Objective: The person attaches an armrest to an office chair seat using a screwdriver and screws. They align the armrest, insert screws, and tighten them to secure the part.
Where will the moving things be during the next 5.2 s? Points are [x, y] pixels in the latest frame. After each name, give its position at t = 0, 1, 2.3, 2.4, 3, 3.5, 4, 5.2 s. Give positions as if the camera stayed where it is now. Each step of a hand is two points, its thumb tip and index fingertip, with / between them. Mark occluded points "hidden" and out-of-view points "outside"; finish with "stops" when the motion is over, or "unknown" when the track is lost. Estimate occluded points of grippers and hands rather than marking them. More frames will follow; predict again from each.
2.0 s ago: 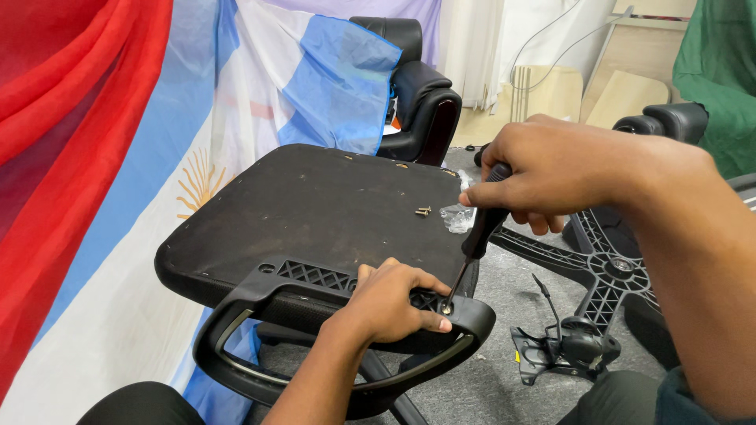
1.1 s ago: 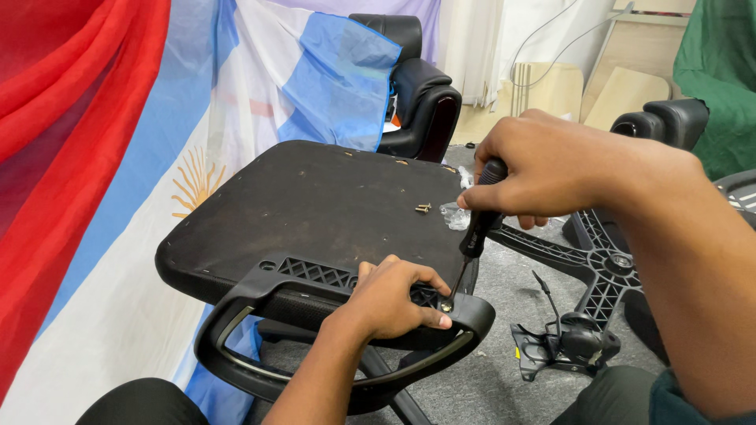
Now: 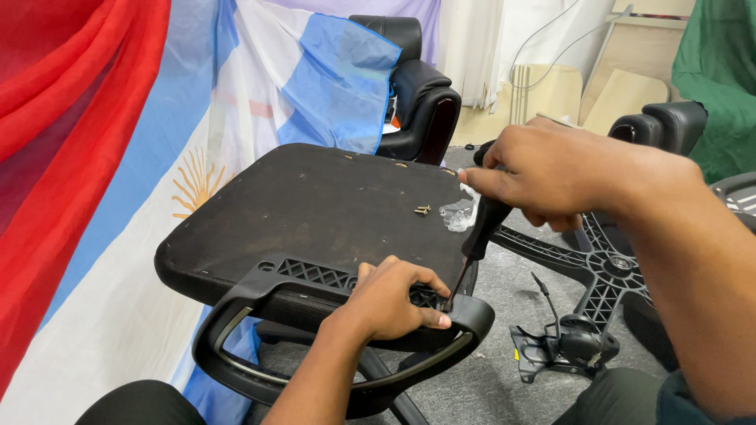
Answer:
left hand: [451, 332]/[446, 299] [452, 330]/[446, 304] [452, 314]/[445, 302] [452, 305]/[446, 304] [454, 306]/[443, 302] [448, 342]/[446, 303] stops
right hand: [472, 177]/[520, 202] [480, 202]/[495, 192] [484, 199]/[496, 190] [467, 205]/[474, 180] [463, 219]/[460, 189] [484, 211]/[497, 194] [453, 228]/[468, 203] [457, 214]/[503, 190]

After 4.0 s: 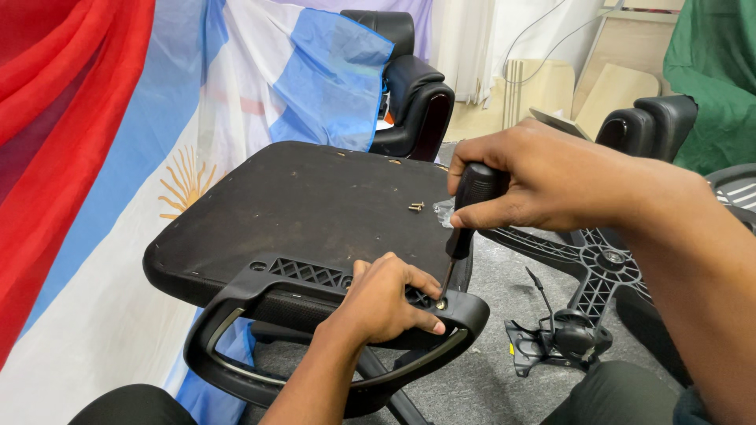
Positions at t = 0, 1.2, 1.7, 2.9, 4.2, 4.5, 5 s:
black-handled screwdriver: [462, 234] [471, 234] [493, 186] [384, 243] stops
black plastic loop armrest: [338, 322] [337, 324] [340, 323] [350, 330] [356, 336] stops
brass screw: [415, 209] [415, 209] [415, 209] [415, 209] [408, 229] stops
left hand: [441, 336]/[436, 300] [441, 337]/[439, 298] [443, 335]/[442, 304] [456, 341]/[453, 311] [350, 319]/[340, 266] [350, 318]/[340, 268] [360, 318]/[348, 269]
right hand: [445, 225]/[460, 200] [449, 212]/[495, 187] [502, 157]/[519, 145] [429, 229]/[429, 220] [419, 235]/[416, 226] stops

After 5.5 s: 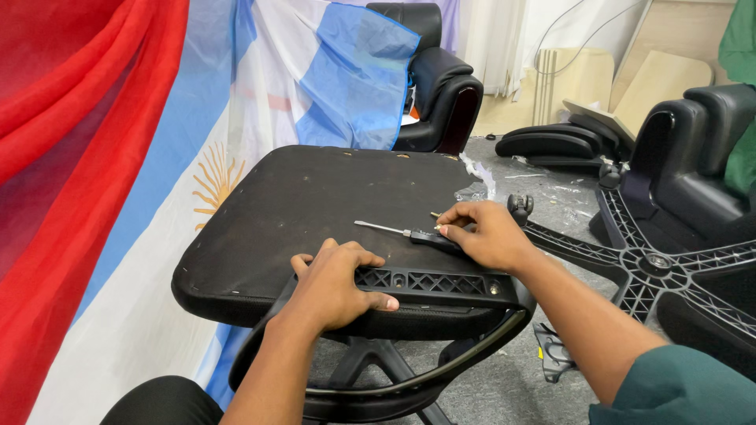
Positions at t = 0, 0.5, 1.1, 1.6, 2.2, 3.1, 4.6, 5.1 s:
black-handled screwdriver: [421, 236] [421, 236] [421, 236] [421, 236] [421, 236] [406, 208] [396, 212] [390, 211]
brass screw: [438, 228] [410, 259] [401, 274] [404, 277] [396, 280] [396, 285] stops
left hand: [395, 313]/[377, 266] [400, 312]/[382, 266] [402, 313]/[383, 267] [401, 312]/[381, 266] [405, 298]/[393, 275] [397, 288]/[391, 287] stops
right hand: [442, 231]/[441, 224] [416, 258]/[411, 255] [404, 273]/[402, 269] [407, 276]/[407, 272] [401, 281]/[411, 275] [427, 209]/[436, 175] [394, 178]/[418, 122] [395, 182]/[412, 122]

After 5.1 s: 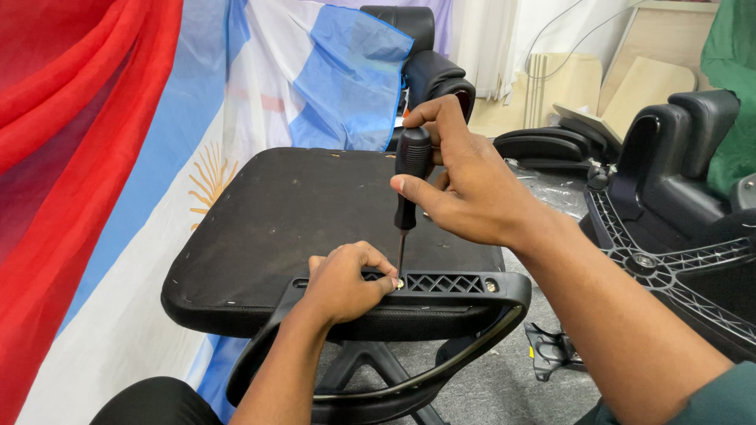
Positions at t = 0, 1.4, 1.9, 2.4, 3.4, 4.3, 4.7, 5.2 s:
left hand: [396, 284]/[393, 285] [396, 289]/[391, 285] [395, 291]/[392, 286] [393, 286]/[393, 282] [390, 287]/[392, 286] [390, 296]/[393, 287] [392, 288]/[392, 287] [409, 298]/[394, 277]
right hand: [398, 182]/[415, 123] [395, 175]/[423, 164] [387, 179]/[416, 164] [384, 180]/[402, 153] [384, 181]/[421, 174] [384, 183]/[435, 185] [378, 183]/[410, 173] [389, 175]/[429, 179]

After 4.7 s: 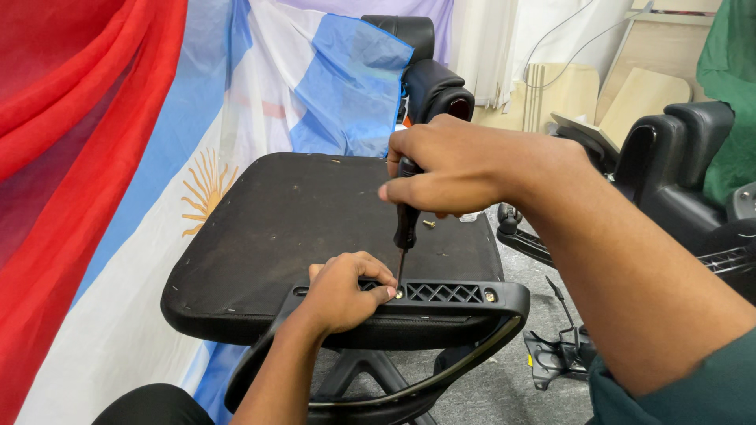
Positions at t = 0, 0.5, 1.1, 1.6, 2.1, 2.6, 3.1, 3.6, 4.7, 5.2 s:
left hand: [392, 294]/[392, 293] [409, 305]/[394, 284] [405, 298]/[400, 287] [404, 297]/[399, 283] [401, 303]/[397, 288] [400, 304]/[395, 286] [401, 300]/[396, 287] [404, 300]/[398, 289] [403, 289]/[398, 279] [407, 292]/[399, 281]
right hand: [379, 191]/[410, 181] [390, 183]/[430, 187] [390, 190]/[432, 190] [392, 194]/[412, 185] [401, 191]/[448, 201] [406, 210]/[414, 189] [402, 189]/[446, 197] [385, 189]/[448, 205] [407, 205]/[424, 193] [399, 205]/[424, 200]

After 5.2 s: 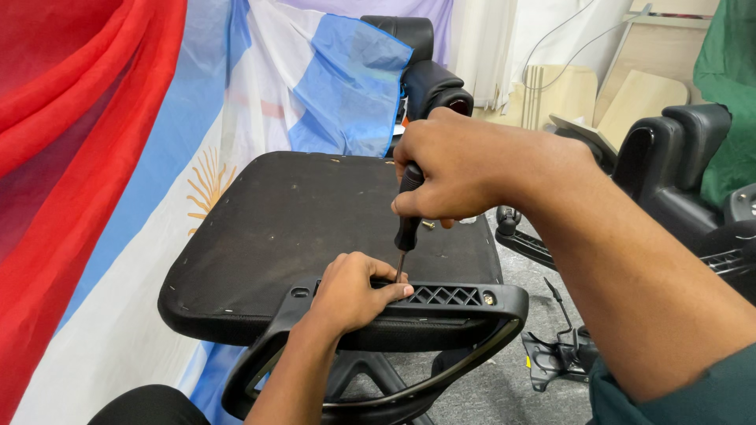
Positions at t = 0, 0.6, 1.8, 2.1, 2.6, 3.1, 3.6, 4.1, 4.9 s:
black-handled screwdriver: [408, 229] [408, 228] [424, 223] [423, 225] [421, 224] [422, 224] [425, 224] [426, 224] [419, 222]
right hand: [403, 204]/[428, 199] [398, 190]/[433, 192] [412, 183]/[450, 190] [420, 187]/[439, 180] [416, 192]/[439, 188] [410, 196]/[439, 187] [414, 179]/[458, 191] [422, 184]/[443, 186] [409, 199]/[422, 164]

